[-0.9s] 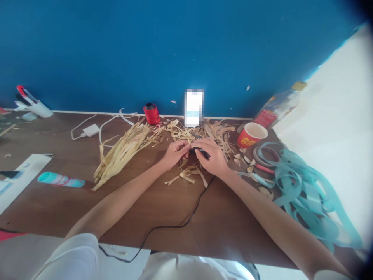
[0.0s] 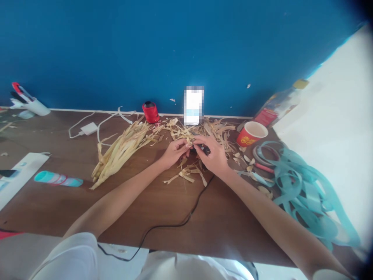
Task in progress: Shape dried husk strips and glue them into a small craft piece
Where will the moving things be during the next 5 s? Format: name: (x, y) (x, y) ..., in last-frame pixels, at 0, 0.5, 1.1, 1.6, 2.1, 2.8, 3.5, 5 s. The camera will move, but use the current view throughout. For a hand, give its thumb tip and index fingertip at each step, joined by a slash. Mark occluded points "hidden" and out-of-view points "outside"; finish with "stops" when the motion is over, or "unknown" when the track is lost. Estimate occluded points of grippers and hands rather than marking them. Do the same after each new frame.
black hot glue gun: (203, 149) (203, 149) (203, 149) (203, 149) (203, 149) (203, 149) (192, 147) (217, 121)
left hand: (191, 145)/(190, 150) (191, 146)/(190, 150) (191, 146)/(191, 151) (191, 145)/(191, 149) (193, 148)/(192, 143) (189, 144)/(187, 142) stops
right hand: (198, 147)/(193, 141) (198, 148)/(192, 138) (197, 148)/(190, 139) (197, 147)/(192, 139) (197, 149)/(191, 137) (192, 149)/(189, 152) (194, 149)/(194, 155) (214, 133)/(219, 124)

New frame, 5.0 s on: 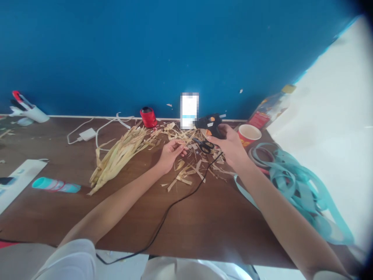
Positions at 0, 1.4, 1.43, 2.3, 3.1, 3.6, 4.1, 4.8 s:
black hot glue gun: (210, 125) (209, 133) (209, 133) (221, 124) (201, 136) (193, 144) (193, 149) (191, 150)
husk flower on thin stem: (185, 146) (191, 152) (191, 152) (190, 147) (175, 141) (177, 142) (179, 144) (182, 145)
left hand: (185, 146)/(183, 145) (192, 155)/(191, 156) (192, 155)/(191, 156) (188, 150)/(189, 149) (175, 141)/(174, 145) (176, 145)/(176, 147) (177, 145)/(178, 148) (180, 146)/(180, 149)
right hand: (208, 136)/(214, 128) (196, 144)/(202, 143) (198, 143)/(204, 142) (213, 134)/(219, 133) (205, 144)/(207, 134) (193, 152)/(189, 147) (184, 156)/(183, 150) (189, 143)/(187, 142)

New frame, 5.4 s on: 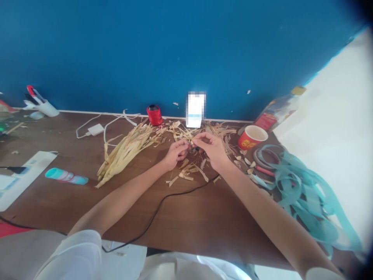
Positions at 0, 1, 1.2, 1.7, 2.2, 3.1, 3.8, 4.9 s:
right hand: (195, 140)/(196, 141) (194, 143)/(196, 138) (195, 143)/(195, 141) (194, 144)/(190, 145) (193, 146)/(191, 144) (196, 144)/(194, 135) (194, 145)/(196, 140) (194, 148)/(190, 149)

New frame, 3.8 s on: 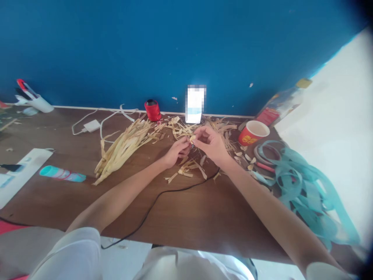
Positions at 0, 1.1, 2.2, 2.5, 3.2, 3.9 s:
right hand: (194, 141)/(195, 136) (193, 144)/(189, 145) (198, 142)/(196, 143) (197, 141)/(197, 142) (196, 142)/(196, 139) (198, 144)/(192, 143)

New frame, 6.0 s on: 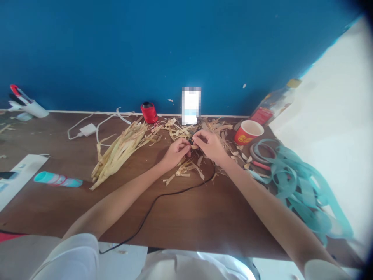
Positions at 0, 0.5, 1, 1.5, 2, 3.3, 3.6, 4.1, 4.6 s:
husk flower on thin stem: (192, 146) (190, 143) (186, 138) (188, 141) (194, 146) (194, 149) stops
small husk petal: hidden hidden hidden (222, 141) (202, 140) (197, 141) (197, 140) (195, 144) (194, 147)
left hand: (191, 146)/(190, 147) (189, 144)/(188, 146) (186, 141)/(184, 143) (189, 143)/(186, 144) (193, 149)/(190, 148) (193, 150)/(191, 150) stops

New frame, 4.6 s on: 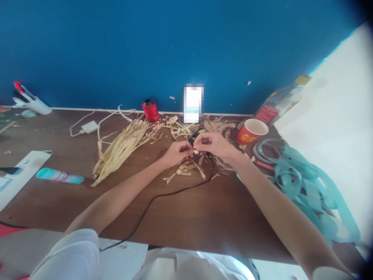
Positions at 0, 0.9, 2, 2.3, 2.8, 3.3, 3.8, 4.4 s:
husk flower on thin stem: (196, 151) (196, 150) (194, 147) (195, 147) (196, 145) (189, 141) (190, 140) (193, 144)
left hand: (196, 152)/(192, 153) (195, 151)/(192, 151) (194, 149)/(192, 149) (194, 148)/(193, 148) (193, 146)/(190, 149) (188, 140)/(187, 144) (189, 140)/(189, 142) (192, 144)/(191, 147)
right hand: (195, 148)/(196, 147) (196, 143)/(194, 146) (196, 146)/(193, 145) (196, 144)/(193, 144) (196, 141)/(195, 141) (196, 140)/(195, 141) (194, 142)/(192, 140) (195, 141)/(196, 140)

